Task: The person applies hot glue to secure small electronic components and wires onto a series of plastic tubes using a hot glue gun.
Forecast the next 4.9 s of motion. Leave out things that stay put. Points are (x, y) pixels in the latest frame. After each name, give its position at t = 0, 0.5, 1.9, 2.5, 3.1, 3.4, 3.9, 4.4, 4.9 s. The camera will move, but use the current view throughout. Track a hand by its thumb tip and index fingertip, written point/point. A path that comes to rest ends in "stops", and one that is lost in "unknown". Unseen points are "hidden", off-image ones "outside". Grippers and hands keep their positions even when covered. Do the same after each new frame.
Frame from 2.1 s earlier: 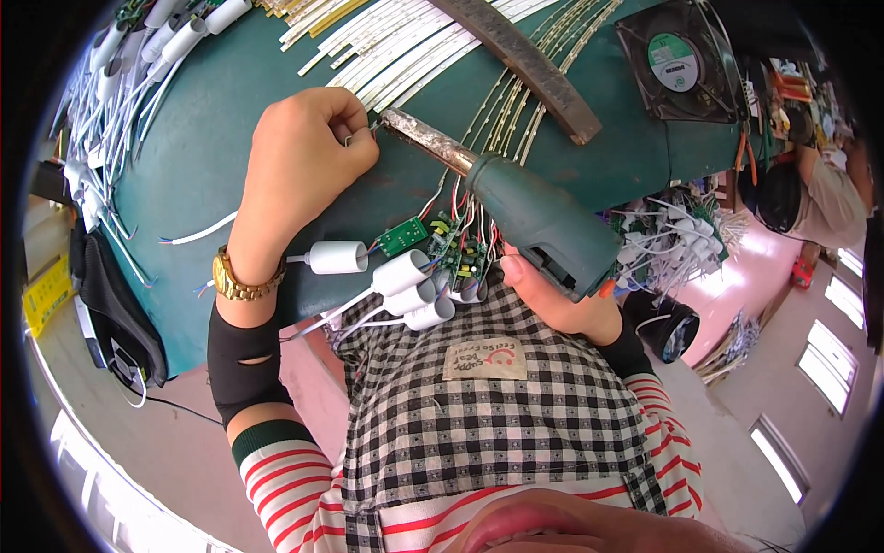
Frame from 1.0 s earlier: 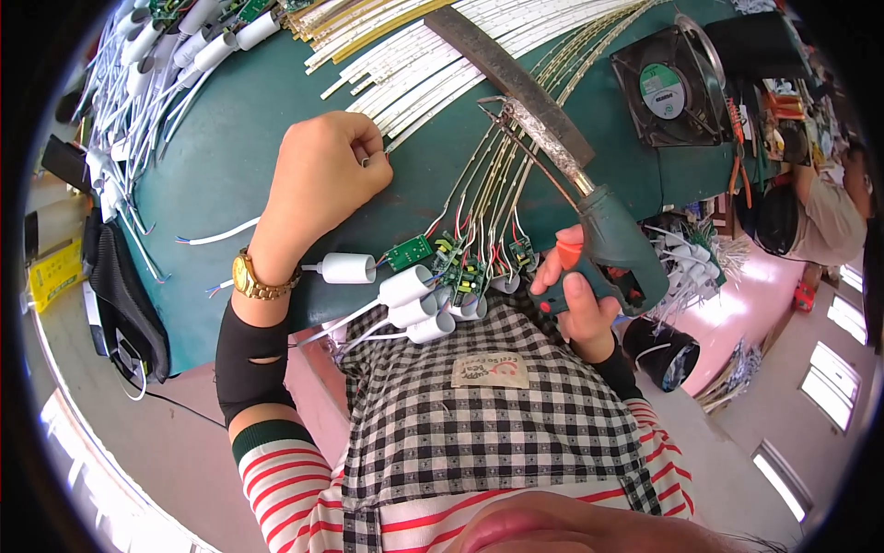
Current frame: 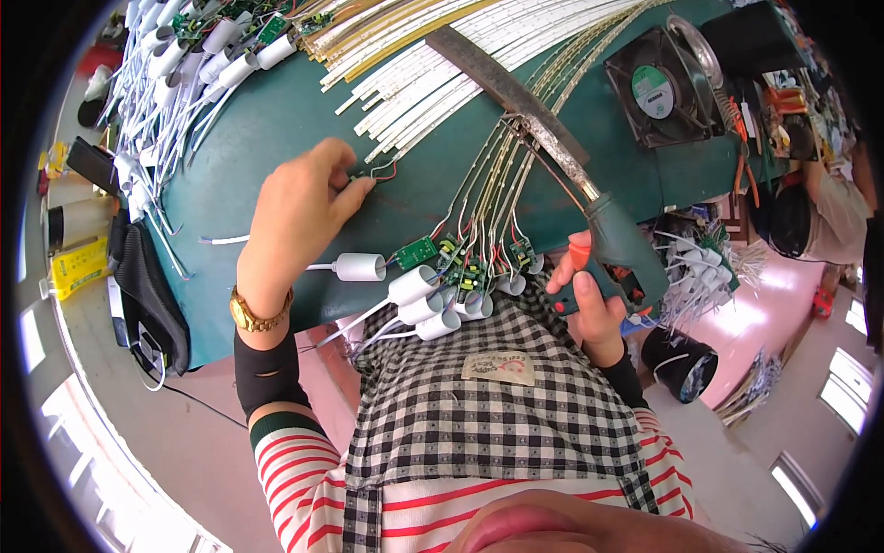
green soldering gun with orange trigger: (615, 238) (616, 245) (615, 241) (599, 227) (599, 219) (600, 216) (596, 230) (564, 245) (615, 240)
green circuit board with white cap and cable: (351, 180) (449, 240) (415, 272) stops
green circuit board with white cap and cable: hidden hidden (301, 35) (345, 215) (370, 172) (381, 184) (308, 224) stops
thin white LED strip: (449, 112) (477, 143) (490, 169) stops
left hand: (365, 186)/(349, 164) (462, 252)/(454, 226) (289, 23)/(286, 16) (395, 157)/(402, 166) (392, 161)/(386, 163) (404, 168)/(394, 168) (404, 166)/(399, 169) (405, 169)/(400, 174) (410, 163)/(404, 159)
right hand: (574, 275)/(573, 234) (574, 279)/(576, 239) (573, 276)/(575, 236) (558, 263)/(558, 220) (563, 257)/(560, 219) (566, 256)/(561, 218) (555, 276)/(549, 233) (526, 297)/(529, 277) (559, 287)/(557, 231)

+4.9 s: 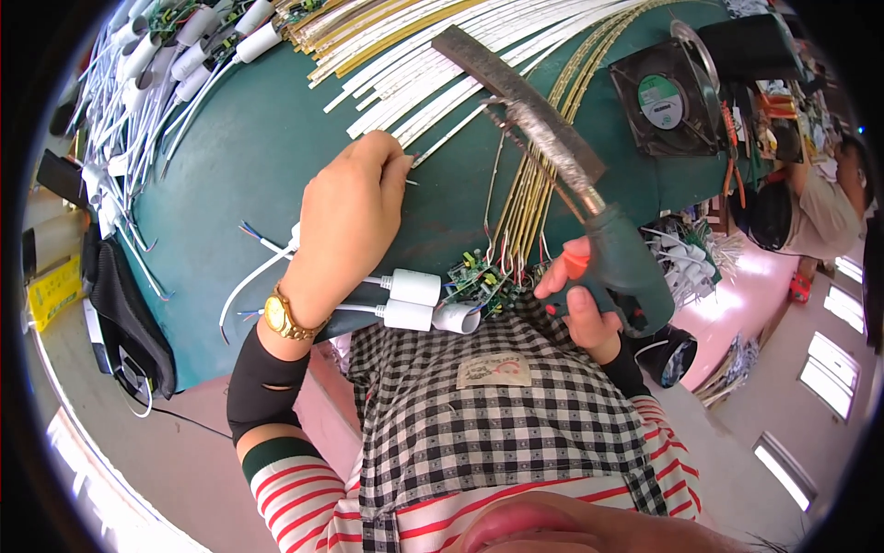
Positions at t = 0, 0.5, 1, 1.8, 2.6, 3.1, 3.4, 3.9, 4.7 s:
green soldering gun with orange trigger: (619, 252) (696, 189) (689, 167) (687, 195) (578, 235) (569, 255) (567, 263) (573, 261) (550, 273)
green circuit board with white cap and cable: (297, 235) (305, 176) (296, 174) (301, 171) (280, 187) (285, 179) (286, 182) stops
thin white LED strip: (457, 130) (457, 130) (468, 110) (457, 120) stops
left hand: (406, 168)/(399, 163) (398, 162)/(420, 141) (402, 170)/(424, 149) (402, 183)/(406, 172) (389, 173)/(385, 175) stops
right hand: (563, 298)/(560, 241) (654, 230)/(642, 182) (645, 196)/(636, 161) (631, 223)/(631, 179) (543, 285)/(538, 235) (532, 298)/(525, 250) (531, 307)/(521, 258) (534, 302)/(527, 270) (521, 311)/(512, 288)

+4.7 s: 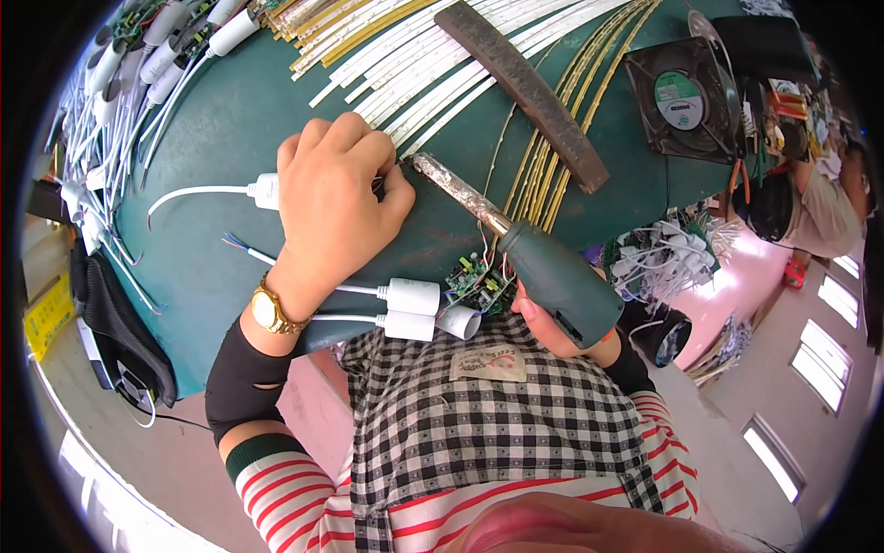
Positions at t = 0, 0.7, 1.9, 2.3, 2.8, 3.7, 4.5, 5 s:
green soldering gun with orange trigger: (550, 271) (564, 271) (555, 273) (572, 273) (555, 270) (575, 261) stops
right hand: (519, 309)/(511, 286) (549, 285)/(521, 270) (549, 283)/(512, 275) (534, 305)/(527, 276) (544, 284)/(510, 273) (535, 296)/(531, 257) (525, 297)/(519, 268) (526, 300)/(524, 266)

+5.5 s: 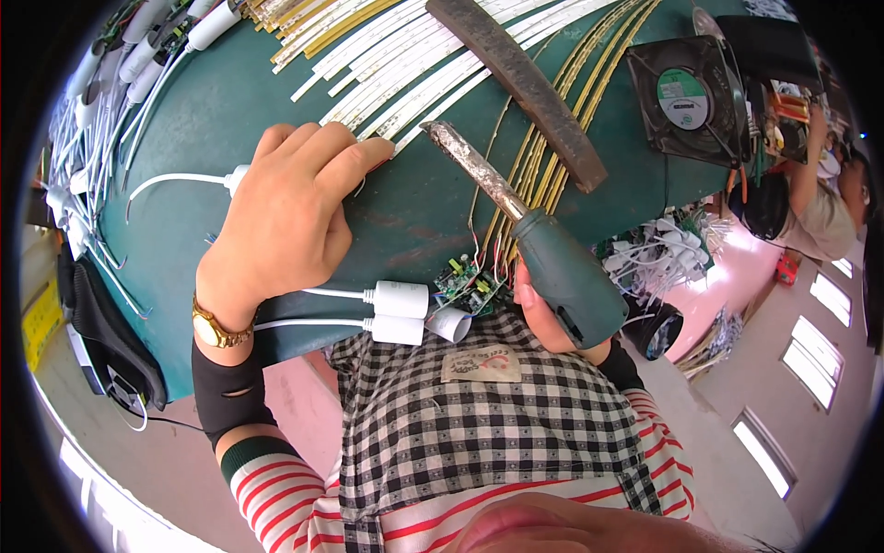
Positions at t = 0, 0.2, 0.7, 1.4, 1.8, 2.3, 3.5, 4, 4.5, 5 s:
green soldering gun with orange trigger: (558, 263) (554, 263) (545, 263) (556, 258) (550, 261) (568, 258) (541, 265) (537, 265) (576, 265) (581, 251)
green circuit board with white cap and cable: (239, 180) (238, 182) (320, 181) (352, 202) (361, 207) (359, 182) (257, 246) (253, 245) stops
left hand: (336, 200)/(381, 149) (347, 187)/(362, 159) (340, 165)/(329, 164) (352, 201)/(358, 170) (340, 204)/(374, 165) (352, 168)/(370, 158) (363, 174)/(366, 176) stops
right hand: (511, 303)/(516, 250) (511, 303)/(513, 254) (507, 299)/(510, 264) (513, 288)/(510, 255) (508, 287)/(501, 263) (518, 291)/(519, 248) (510, 298)/(503, 272) (509, 300)/(502, 277) (525, 295)/(519, 259) (529, 295)/(528, 247)

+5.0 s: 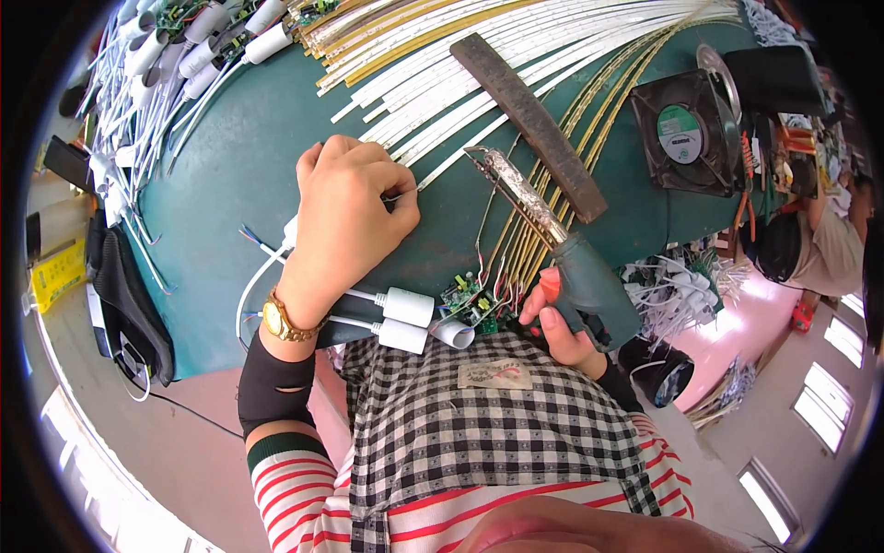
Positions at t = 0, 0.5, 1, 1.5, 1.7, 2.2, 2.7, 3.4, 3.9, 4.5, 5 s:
green soldering gun with orange trigger: (587, 276) (586, 279) (592, 284) (600, 285) (605, 288) (592, 292) (582, 290) (581, 291) (581, 296) (590, 282) (550, 280)
green circuit board with white cap and cable: (291, 232) (288, 239) (290, 236) (354, 287) (364, 284) stops
green circuit board with white cap and cable: hidden hidden hidden hidden (266, 44) (252, 81) (285, 169) (273, 139) (314, 170) (346, 199) (350, 202)
thin white LED strip: (472, 141) (472, 141) (471, 147) (496, 172) (504, 170) stops
left hand: (400, 189)/(400, 194) (399, 190)/(399, 194) (395, 204)/(406, 181) (450, 274)/(462, 219) (358, 131)/(364, 89) (264, 83)/(261, 71) (278, 171)/(262, 176) (300, 136)/(299, 129) (352, 156)/(348, 159) (365, 186)/(360, 178) (370, 191)/(364, 187)
right hand: (537, 316)/(538, 271) (533, 316)/(536, 269) (542, 320)/(544, 273) (548, 317)/(556, 272) (555, 318)/(562, 279) (541, 320)/(546, 277) (533, 324)/(533, 279) (531, 325)/(530, 283) (531, 327)/(532, 286) (537, 329)/(538, 278) (517, 324)/(509, 279)

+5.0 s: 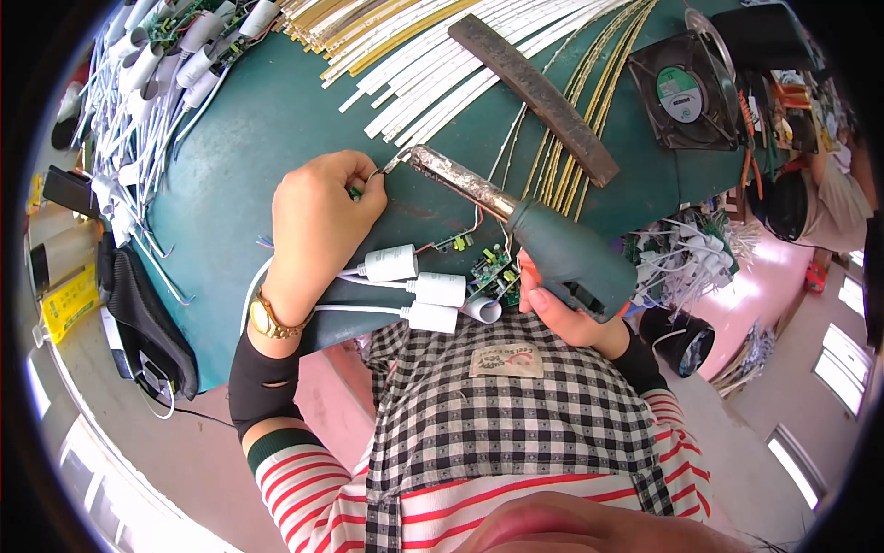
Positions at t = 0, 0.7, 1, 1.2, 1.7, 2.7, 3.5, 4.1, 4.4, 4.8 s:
green soldering gun with orange trigger: (561, 249) (543, 257) (536, 256) (533, 258) (564, 263) (597, 244) (608, 237) (560, 256) (555, 257) (549, 252)
left hand: (372, 180)/(366, 177) (372, 180)/(362, 180) (372, 180)/(362, 180) (373, 179)/(363, 180) (372, 179)/(361, 177) (369, 175)/(358, 174) (368, 165)/(364, 158) (367, 181)/(364, 180) stops
right hand: (532, 297)/(520, 252) (516, 297)/(511, 281) (510, 295)/(508, 285) (508, 296)/(503, 279) (526, 303)/(514, 266) (552, 291)/(547, 251) (566, 281)/(563, 240) (530, 296)/(516, 253) (527, 298)/(513, 258) (522, 291)/(516, 272)

